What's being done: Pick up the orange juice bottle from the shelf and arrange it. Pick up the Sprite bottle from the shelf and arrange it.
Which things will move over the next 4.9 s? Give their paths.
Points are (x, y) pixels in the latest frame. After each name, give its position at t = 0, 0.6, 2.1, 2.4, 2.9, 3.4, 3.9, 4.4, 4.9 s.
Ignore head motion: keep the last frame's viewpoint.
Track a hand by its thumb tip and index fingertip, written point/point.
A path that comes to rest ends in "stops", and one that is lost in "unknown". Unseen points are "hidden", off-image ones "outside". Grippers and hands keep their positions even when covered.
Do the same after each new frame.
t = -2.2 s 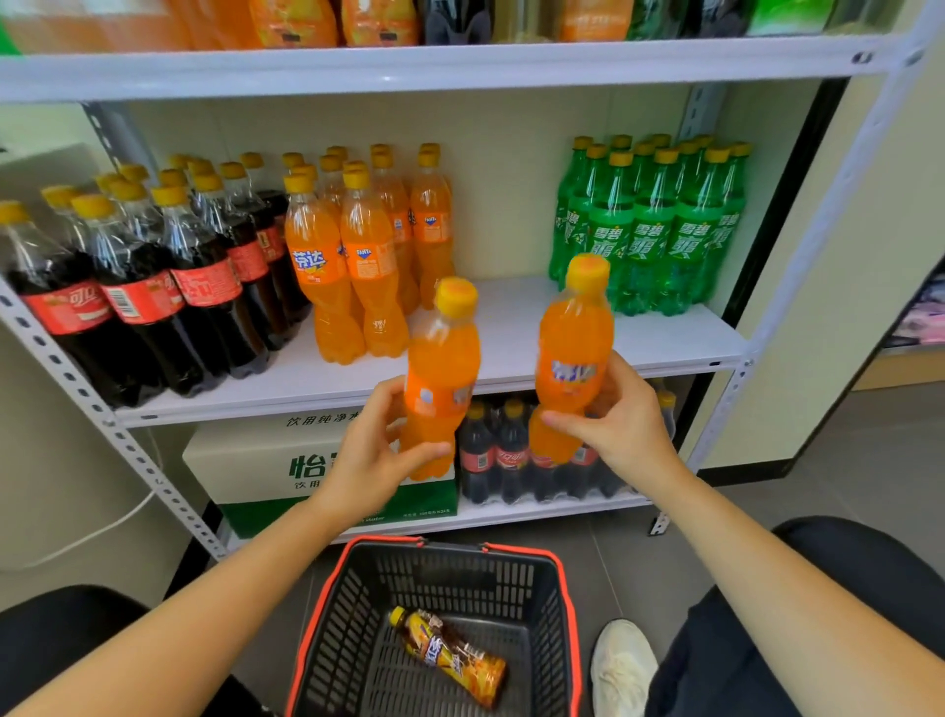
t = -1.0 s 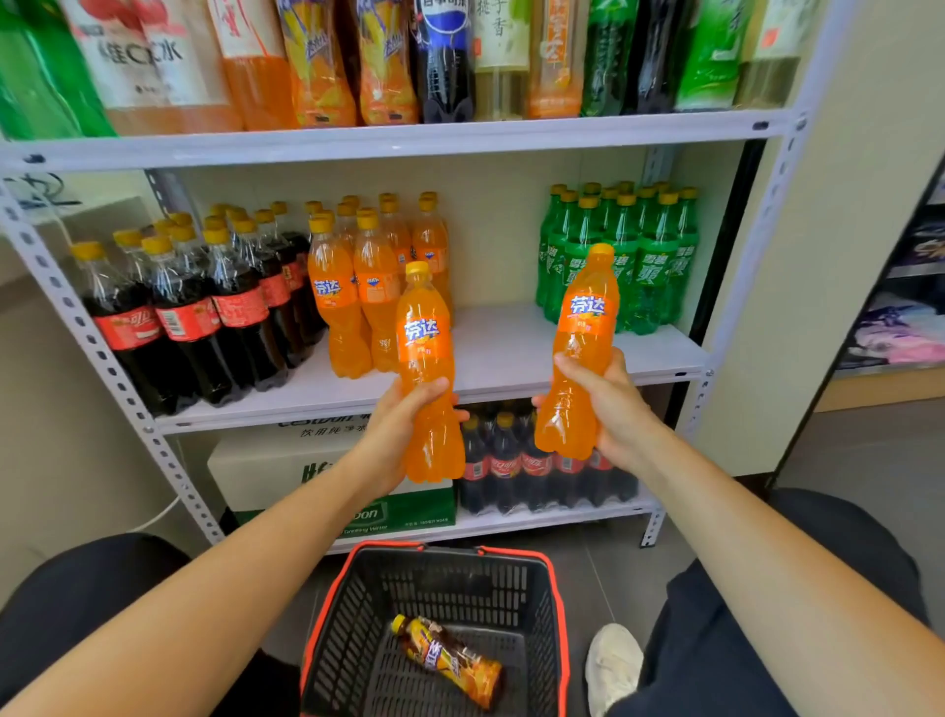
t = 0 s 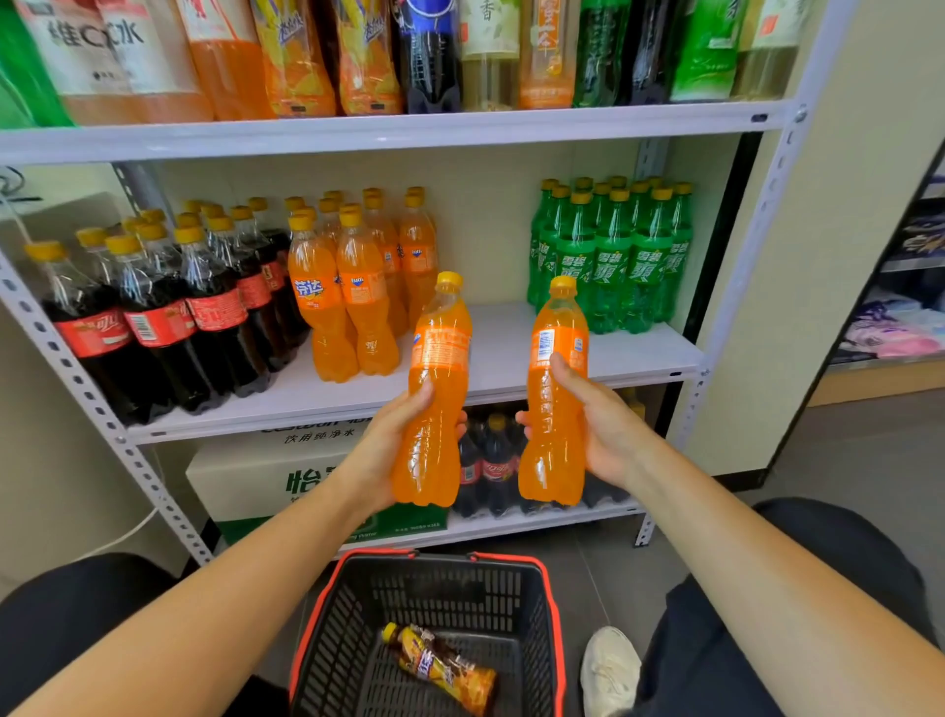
orange Fanta bottle: (436, 392) (431, 397) (424, 297) (431, 278) (434, 270) (426, 261) stops
orange Fanta bottle: (557, 393) (562, 402) (525, 294) (514, 280) (497, 282) (416, 290) (408, 290) stops
left hand: (441, 389)/(454, 391) (440, 399)/(448, 388) (445, 329)/(416, 297) (450, 301)/(418, 273) (444, 325)/(412, 292) (377, 350)/(350, 309) (390, 346)/(368, 313) (579, 303)/(550, 275) (572, 293)/(550, 271)
right hand: (545, 364)/(529, 370) (548, 362)/(536, 375) (515, 301)/(521, 278) (503, 291)/(511, 266) (487, 323)/(492, 300) (415, 335)/(418, 310) (427, 339)/(438, 314) (593, 302)/(626, 286) (579, 297)/(612, 283)

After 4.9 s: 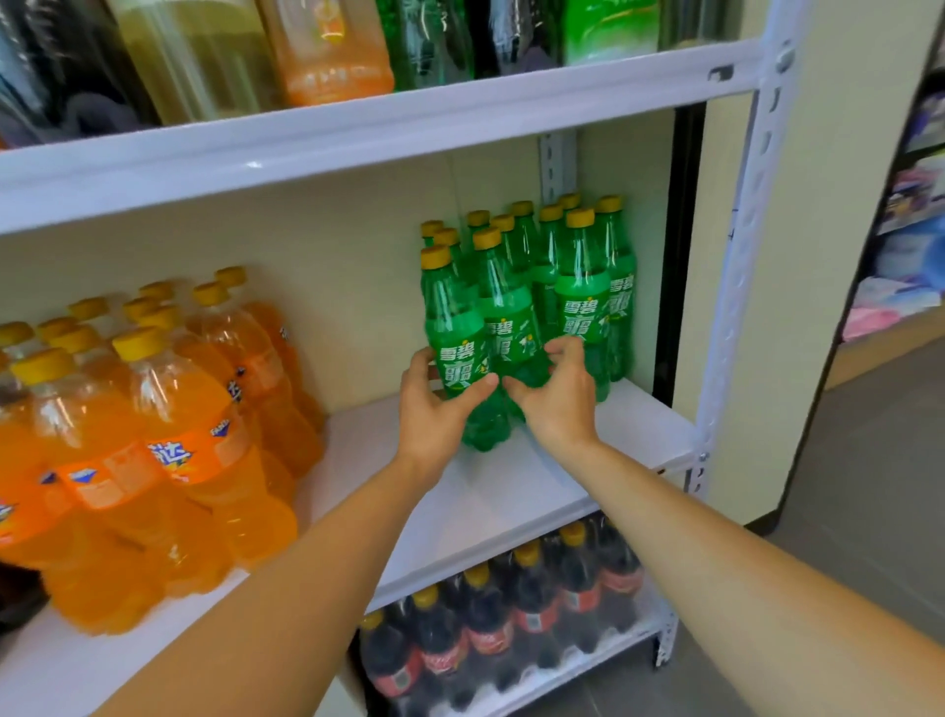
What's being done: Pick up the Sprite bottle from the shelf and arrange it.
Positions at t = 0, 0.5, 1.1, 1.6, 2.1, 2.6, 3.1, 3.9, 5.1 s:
green Sprite bottle: (462, 352) (396, 421) (322, 534) (327, 496) (349, 355) (304, 337) stops
green Sprite bottle: (509, 328) (505, 368) (491, 466) (495, 399) (471, 370) (414, 358) (329, 363) (346, 343) (346, 343)
green Sprite bottle: (459, 278) (459, 278) (459, 278) (459, 278) (459, 278) (459, 278) (459, 278) (455, 322) (372, 441)
green Sprite bottle: (512, 263) (512, 263) (512, 263) (512, 263) (512, 263) (512, 263) (512, 263) (502, 307) (524, 403)
left hand: (491, 379)/(455, 351) (416, 421)/(403, 392) (349, 512)/(393, 460) (429, 464)/(350, 407) (401, 370)/(340, 343) (361, 402)/(321, 385) (400, 516)/(385, 486) (477, 366)/(434, 342) (344, 431)/(396, 401)
right hand: (504, 379)/(545, 349) (490, 407)/(533, 372) (513, 508)/(469, 478) (472, 453)/(523, 388) (455, 424)/(487, 366) (416, 426)/(433, 387) (349, 418)/(361, 387) (505, 359)/(541, 319) (565, 386)/(481, 405)

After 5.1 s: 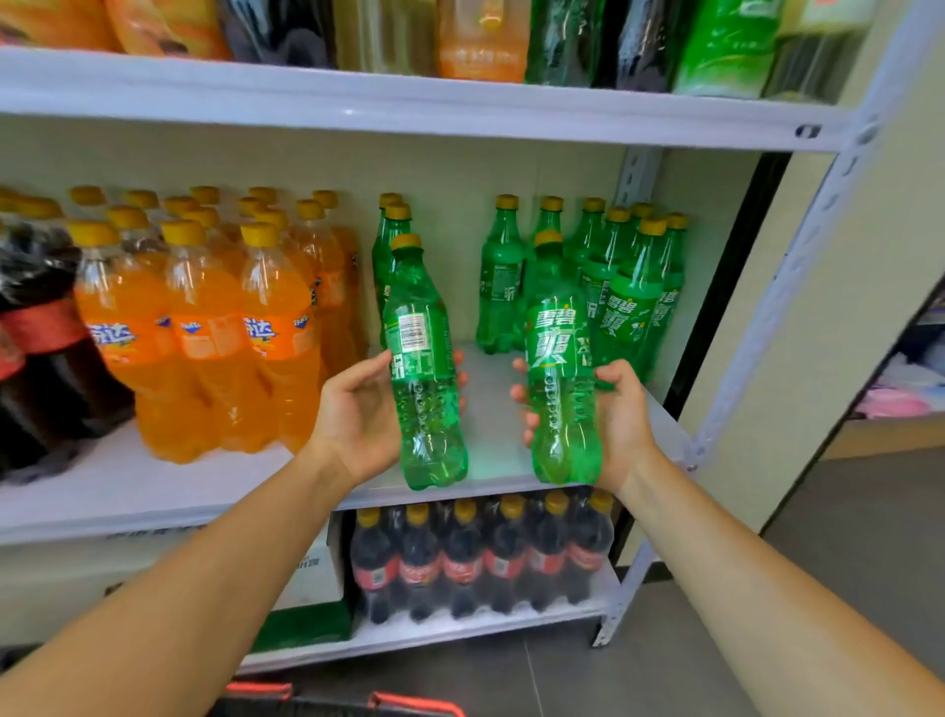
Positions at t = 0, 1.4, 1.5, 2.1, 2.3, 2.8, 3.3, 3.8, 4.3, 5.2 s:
green Sprite bottle: (421, 365) (404, 308) stops
green Sprite bottle: (558, 362) (385, 337) (381, 336) (372, 330) stops
green Sprite bottle: (501, 276) (501, 276) (501, 276) (501, 276) (501, 276) (495, 271) (493, 305) (498, 382) (492, 362) (480, 285)
green Sprite bottle: (540, 237) (540, 237) (540, 237) (540, 237) (544, 289) (554, 283) (579, 302) (650, 378) (633, 361) (593, 329)
left hand: (397, 353)/(443, 341) (408, 438)/(368, 371) (409, 424)/(365, 366) (389, 433)/(366, 397) (466, 382)/(461, 359) (509, 315)/(473, 288) (507, 350)/(464, 317) (462, 406)/(518, 405) (496, 390)/(451, 348) (495, 327)/(447, 292)
right hand: (590, 367)/(514, 365) (380, 388)/(394, 349) (377, 386)/(394, 348) (509, 331)/(547, 310) (512, 329)/(549, 304) (517, 326)/(548, 296) (520, 359)/(550, 336) (625, 386)/(558, 383) (566, 392)/(617, 358) (554, 383)/(582, 348)

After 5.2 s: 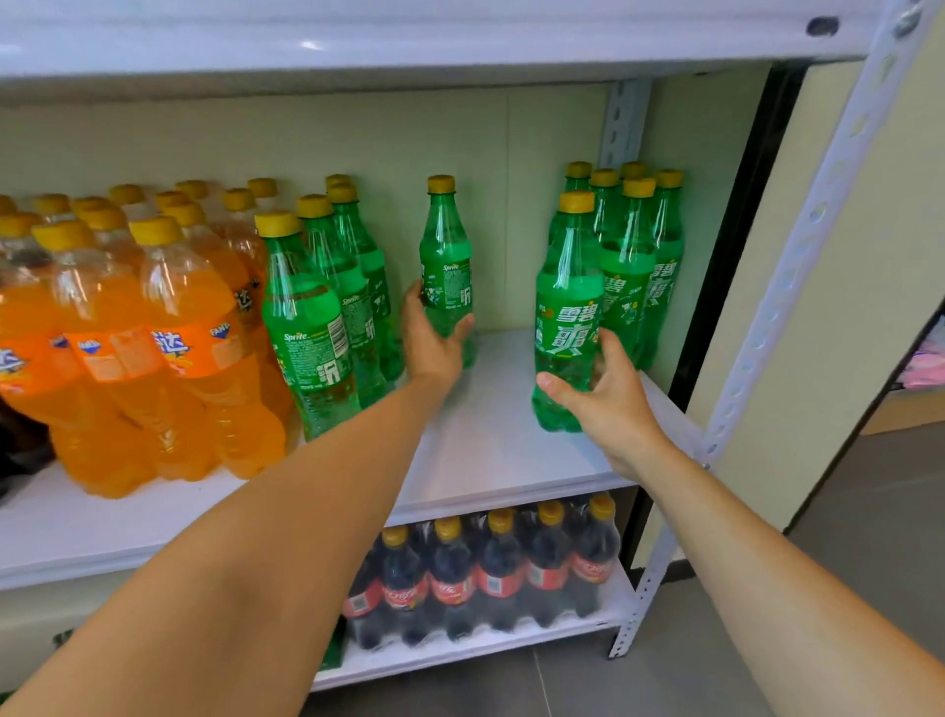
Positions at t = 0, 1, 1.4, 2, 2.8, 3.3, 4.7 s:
green Sprite bottle: (446, 272) (388, 234) (388, 234) hidden hidden hidden hidden
green Sprite bottle: (567, 315) (410, 278) stops
green Sprite bottle: (602, 225) (602, 225) (602, 225) (602, 225) (528, 309) (476, 373) (422, 311)
green Sprite bottle: (626, 278) (626, 278) (626, 278) (620, 283) (654, 328) (621, 404) (540, 329)
left hand: (472, 318)/(417, 283) (341, 411)/(268, 347) (346, 408)/(293, 363) (569, 332)/(555, 307) (544, 371)/(516, 335) (456, 428)/(513, 395) (453, 363)/(388, 324)
right hand: (538, 379)/(568, 336) (402, 353)/(424, 301) (437, 351)/(459, 313) (586, 341)/(633, 327) (604, 392)/(636, 356) (646, 427)/(566, 415) (511, 387)/(533, 339)

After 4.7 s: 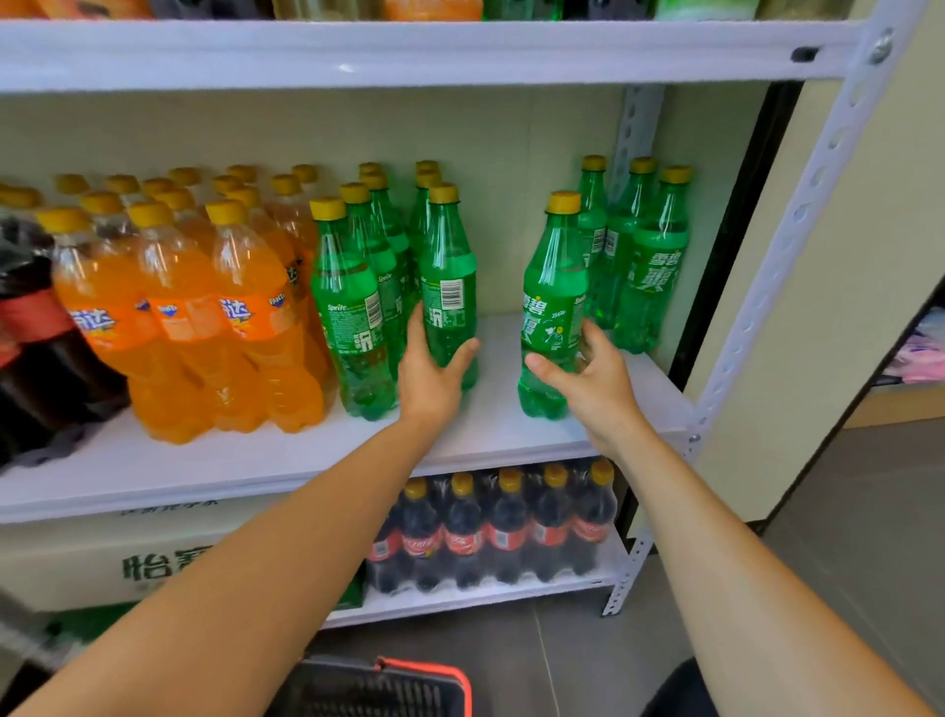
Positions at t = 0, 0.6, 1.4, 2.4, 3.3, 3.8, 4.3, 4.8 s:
green Sprite bottle: (449, 290) (424, 286) hidden hidden hidden hidden hidden hidden
green Sprite bottle: (554, 308) (454, 310) (434, 298) stops
green Sprite bottle: (589, 229) (589, 229) (589, 229) (577, 248) (527, 403) (533, 385) (489, 407) (446, 426)
green Sprite bottle: (654, 263) (654, 263) (658, 260) (666, 284) (673, 410) (684, 409) (712, 436) (704, 457)
left hand: (473, 337)/(415, 301) (391, 388)/(365, 353) (553, 329)/(556, 307) (590, 291)/(558, 271) (486, 416)/(555, 427) (541, 446)/(497, 381) (469, 476)/(449, 384) (460, 501)/(424, 407)
right hand: (526, 358)/(546, 318) (439, 366)/(456, 325) (615, 319)/(667, 306) (622, 315)/(660, 311) (686, 417)/(619, 409) (616, 446)/(657, 400) (645, 469)/(693, 384) (620, 482)/(669, 394)

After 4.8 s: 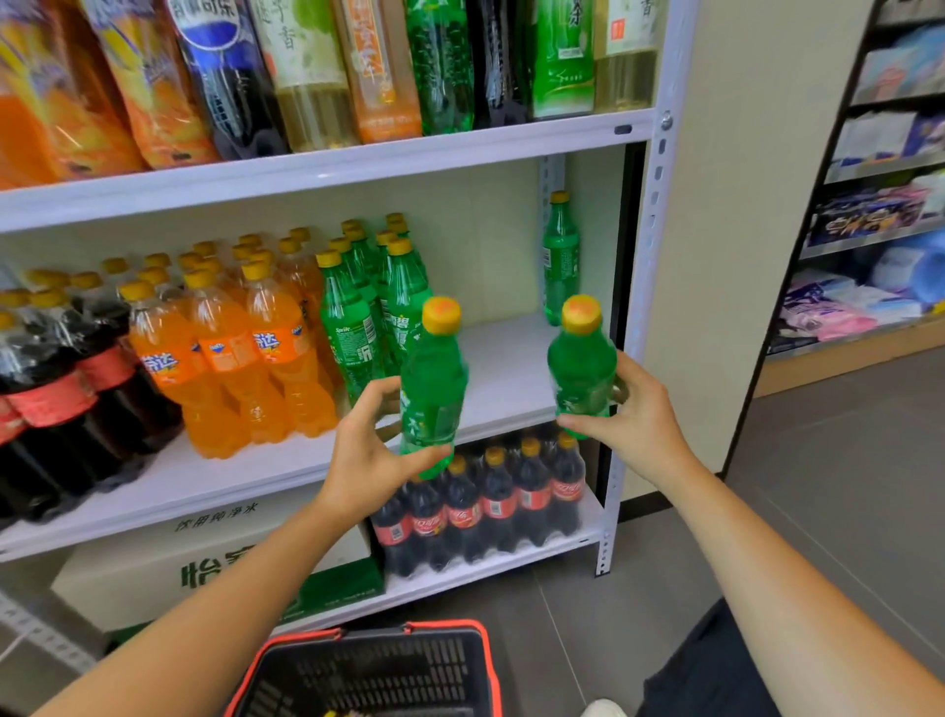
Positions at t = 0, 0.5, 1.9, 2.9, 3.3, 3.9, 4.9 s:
green Sprite bottle: (433, 389) (479, 304) (429, 245) (429, 245) (429, 245) (429, 245) hidden
green Sprite bottle: (582, 370) (565, 297) (454, 284) (443, 287) stops
green Sprite bottle: (561, 257) (561, 257) (561, 257) (536, 259) (538, 296) (483, 397) (485, 440)
left hand: (451, 447)/(417, 386) (503, 342)/(460, 313) (433, 371)/(386, 333) (425, 374)/(392, 330) (421, 378)/(394, 338) (498, 381)/(486, 368) (473, 418)/(487, 382)
right hand: (560, 418)/(578, 350) (545, 350)/(570, 309) (441, 320)/(458, 293) (529, 301)/(555, 286) (532, 340)/(541, 326) (487, 462)/(529, 426) (483, 474)/(499, 424)

